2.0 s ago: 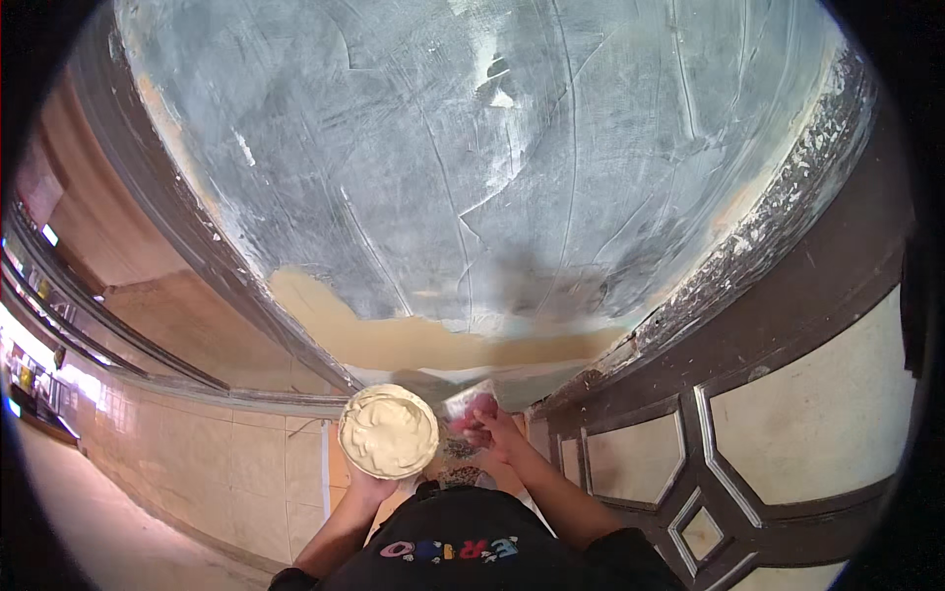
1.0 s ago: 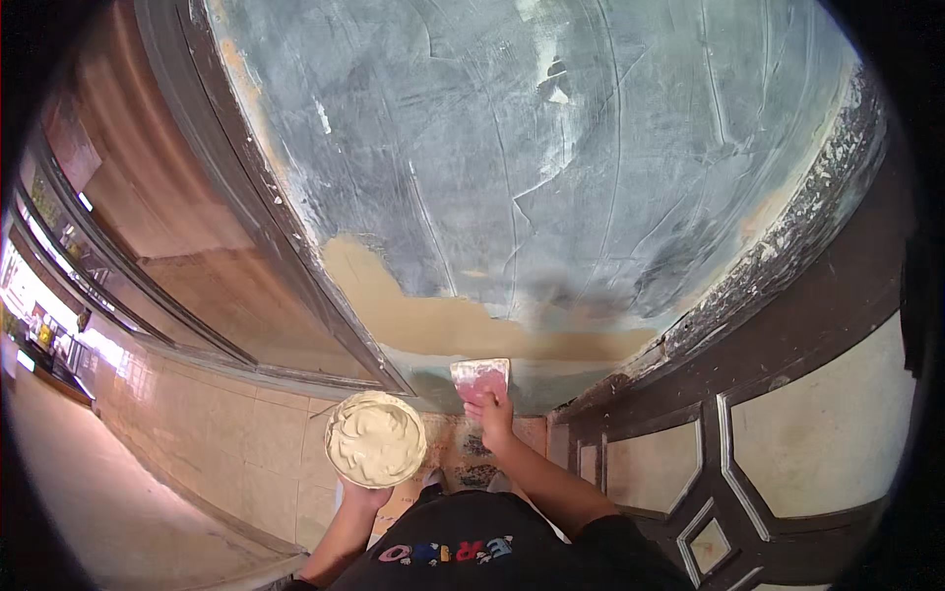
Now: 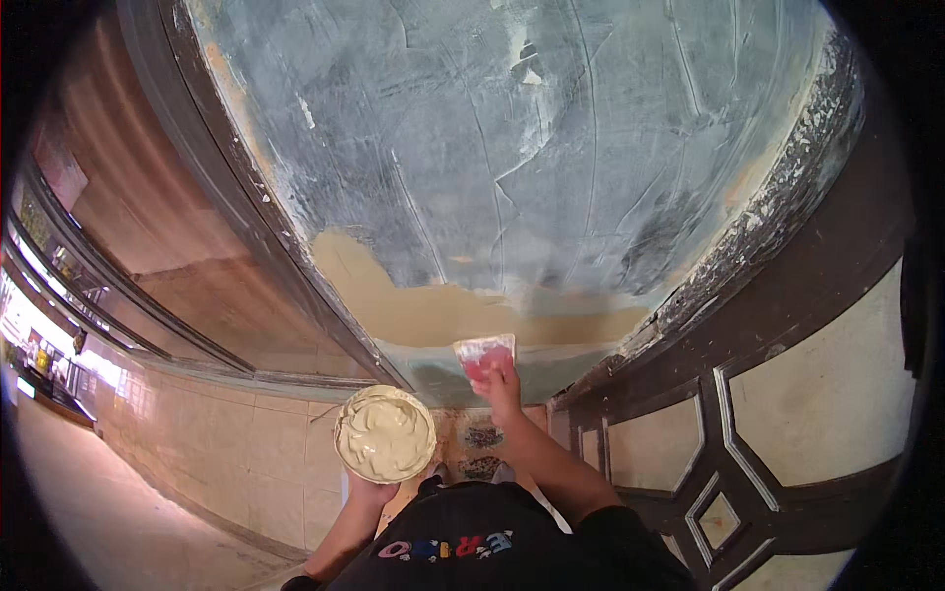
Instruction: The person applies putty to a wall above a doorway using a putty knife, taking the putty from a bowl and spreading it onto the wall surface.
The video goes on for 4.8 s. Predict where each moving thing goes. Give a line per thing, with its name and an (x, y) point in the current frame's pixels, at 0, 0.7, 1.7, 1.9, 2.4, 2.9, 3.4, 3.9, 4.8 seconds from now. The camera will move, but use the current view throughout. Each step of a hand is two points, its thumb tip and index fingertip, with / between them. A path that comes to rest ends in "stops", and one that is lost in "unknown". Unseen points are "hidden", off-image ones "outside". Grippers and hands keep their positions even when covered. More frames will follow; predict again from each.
round bowl of cream putty: (385, 434) (387, 428) (375, 408) (378, 404) (369, 405) (368, 409) (367, 414) (368, 417) (399, 414)
wide red putty knife: (486, 358) (472, 336) (493, 334) (516, 347) (474, 347) (473, 357) (468, 361) (479, 367) (491, 362)
left hand: (344, 433)/(378, 413) (341, 428)/(381, 408) (332, 395)/(374, 385) (337, 391)/(377, 381) (346, 411)/(366, 383) (377, 435)/(366, 393) (379, 445)/(366, 403) (354, 422)/(363, 399) (412, 443)/(395, 396)
right hand: (492, 361)/(492, 356) (485, 342)/(477, 339) (509, 335)/(504, 335) (528, 347)/(527, 347) (494, 344)/(482, 348) (488, 354)/(481, 358) (485, 356)/(475, 361) (492, 365)/(487, 367) (498, 360)/(512, 361)

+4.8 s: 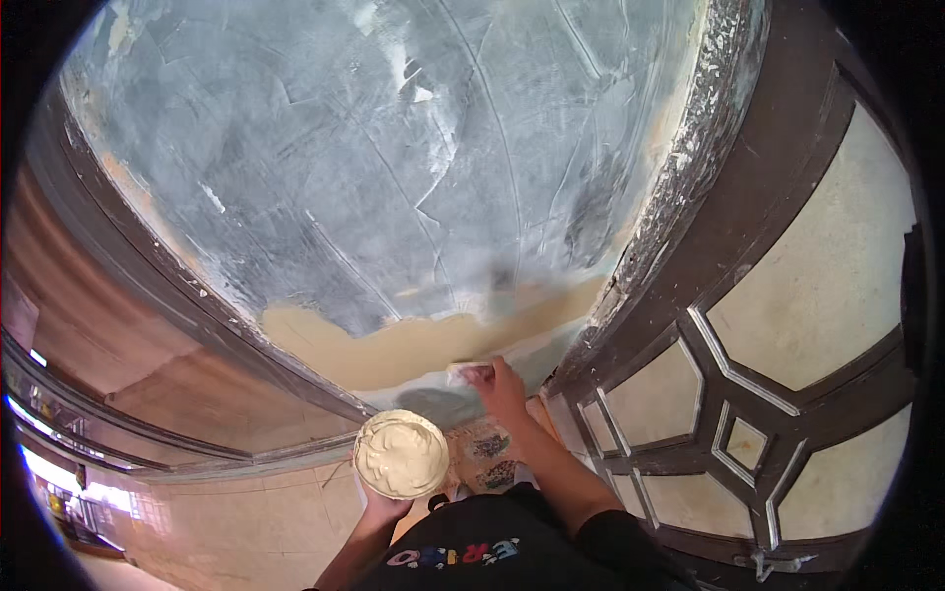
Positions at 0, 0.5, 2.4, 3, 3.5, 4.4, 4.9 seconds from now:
round bowl of cream putty: (400, 454) (422, 444) (476, 432) (480, 422) (459, 408) (428, 422) (449, 423)
wide red putty knife: (470, 374) (474, 366) (551, 356) (551, 388) (543, 334) (485, 337) (488, 328)
left hand: (423, 477)/(390, 438) (440, 465)/(418, 428) (457, 444)/(464, 422) (446, 429)/(470, 402) (405, 418)/(446, 377) (363, 441)/(406, 392) (377, 433)/(437, 387)
right hand: (476, 370)/(489, 366) (484, 368)/(496, 361) (562, 347)/(556, 350) (557, 381)/(556, 382) (562, 346)/(571, 323) (510, 376)/(511, 373) (510, 373)/(513, 368)

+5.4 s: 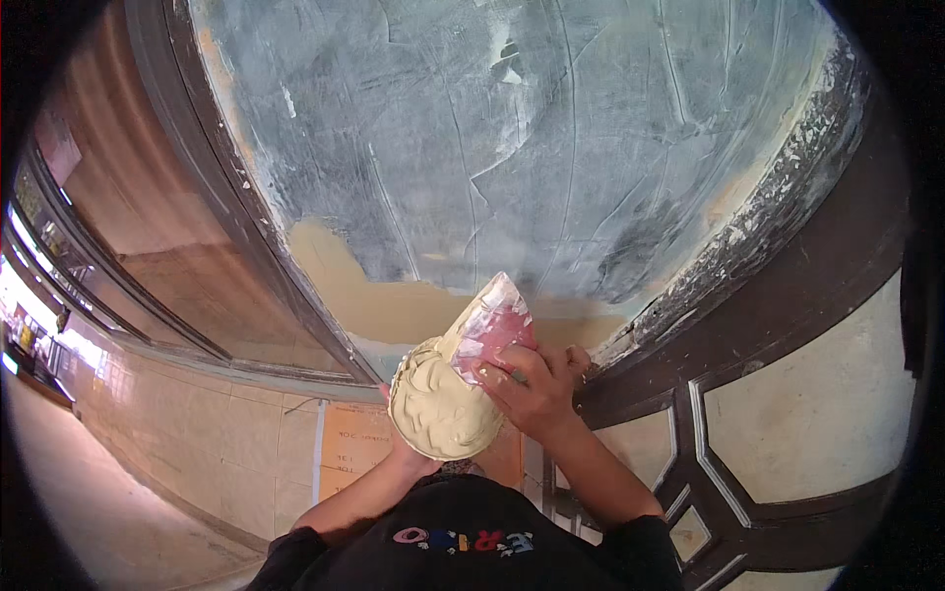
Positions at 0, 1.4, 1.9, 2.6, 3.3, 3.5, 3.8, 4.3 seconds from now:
round bowl of cream putty: (444, 400) (391, 413) (352, 419) (347, 399) (317, 404) (314, 404) (315, 406) (332, 406)
wide red putty knife: (492, 329) (482, 393) (427, 349) (478, 363) (432, 376) (415, 371) (415, 326) (426, 379)
left hand: (379, 385)/(444, 364) (355, 404)/(392, 390) (311, 411)/(349, 398) (354, 430)/(338, 381) (331, 435)/(318, 384) (328, 438)/(311, 388) (325, 433)/(313, 388) (339, 422)/(333, 388)
right hand: (492, 381)/(484, 373) (486, 395)/(488, 394) (441, 357)/(447, 361) (476, 363)/(485, 362) (441, 377)/(438, 378) (424, 373)/(424, 369) (426, 335)/(431, 330) (436, 383)/(443, 377)

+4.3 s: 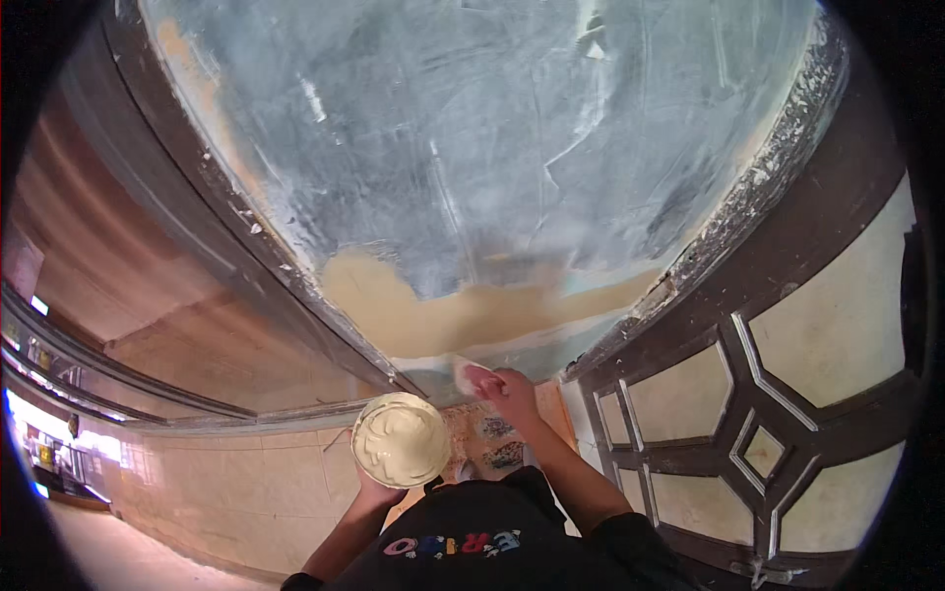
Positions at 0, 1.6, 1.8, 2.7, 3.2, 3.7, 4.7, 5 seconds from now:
round bowl of cream putty: (400, 440) (527, 408) (521, 412) (521, 422) (522, 429) (480, 445) (439, 454) (434, 447)
wide red putty knife: (477, 380) (588, 312) (591, 327) (586, 355) (575, 352) (475, 342) (494, 321) (506, 367)
left hand: (413, 455)/(393, 422) (549, 433)/(520, 392) (541, 441)/(517, 402) (482, 423)/(513, 402) (485, 433)/(514, 408) (434, 449)/(470, 424) (417, 463)/(430, 434) (440, 465)/(421, 428)
right hand: (489, 381)/(493, 373) (596, 315)/(601, 312) (607, 320)/(610, 322) (598, 349)/(591, 349) (580, 347)/(580, 346) (501, 342)/(498, 335) (509, 324)/(506, 316) (514, 363)/(513, 359)

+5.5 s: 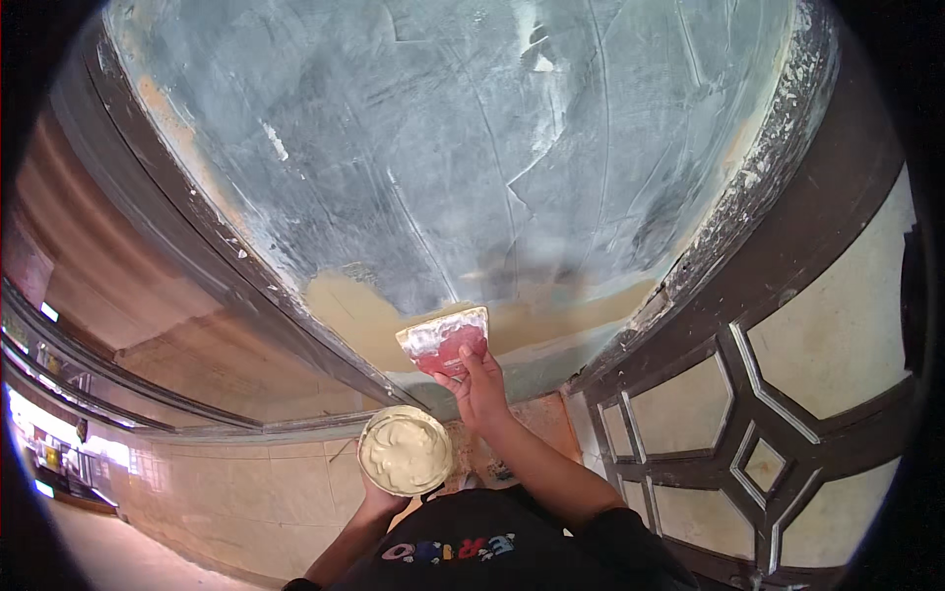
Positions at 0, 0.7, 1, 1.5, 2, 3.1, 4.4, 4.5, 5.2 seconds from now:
wide red putty knife: (446, 341) (463, 393) (455, 352) (482, 389) (455, 363) (437, 337) (528, 312) (549, 312) (522, 312)
left hand: (414, 462)/(393, 428) (368, 450)/(382, 426) (376, 449)/(386, 427) (418, 468)/(396, 430) (361, 453)/(398, 430) (418, 478)/(388, 438) (421, 473)/(396, 435) (425, 473)/(399, 433) (418, 474)/(387, 431)
right hand: (464, 348)/(459, 338) (473, 389)/(470, 385) (467, 357)/(463, 351) (490, 389)/(492, 385) (464, 361)/(463, 357) (454, 343)/(452, 335) (525, 318)/(543, 307) (557, 315)/(573, 307) (532, 315)/(545, 302)

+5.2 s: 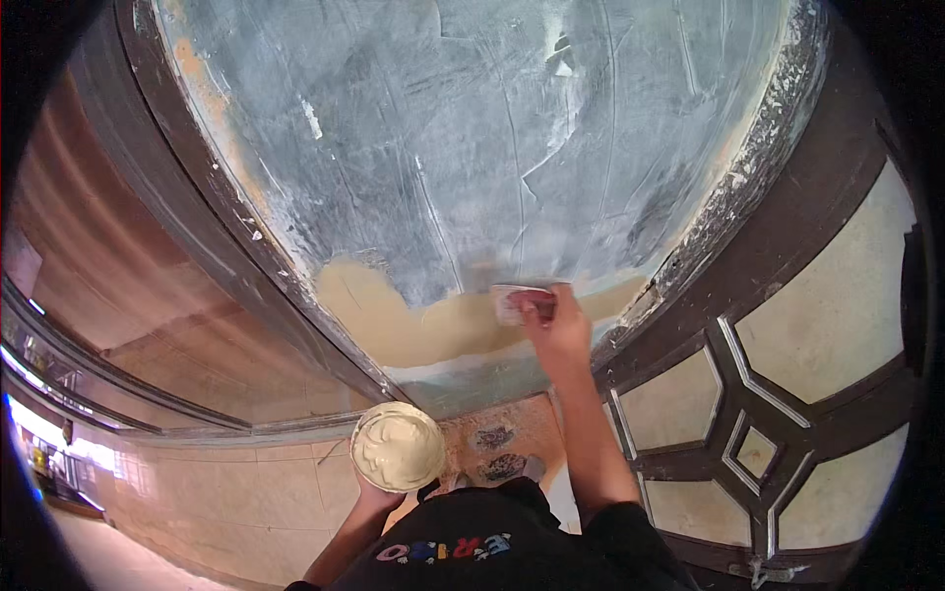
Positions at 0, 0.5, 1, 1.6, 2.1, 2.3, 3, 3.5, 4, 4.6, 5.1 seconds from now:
round bowl of cream putty: (397, 446) (399, 449) (400, 447) (384, 447) (377, 461) (376, 462) (408, 467) (445, 454) (482, 448) (429, 478) (419, 474)
wide red putty knife: (523, 304) (536, 303) (511, 316) (472, 344) (459, 376) (447, 387) (497, 393) (574, 321) (542, 396) (454, 329) (477, 384)
left hand: (419, 468)/(387, 425) (423, 468)/(392, 428) (416, 462)/(392, 426) (410, 472)/(379, 432) (390, 485)/(369, 441) (399, 483)/(364, 448) (372, 493)/(400, 450) (405, 459)/(437, 436) (472, 469)/(475, 430) (385, 485)/(412, 457) (370, 480)/(403, 451)
right hand: (533, 307)/(545, 295) (539, 305)/(552, 296) (521, 316)/(534, 306) (488, 346)/(482, 337) (468, 372)/(467, 368) (458, 382)/(453, 377) (507, 391)/(507, 388) (580, 323)/(587, 323) (553, 392)/(550, 386) (468, 331)/(466, 322) (485, 387)/(486, 380)

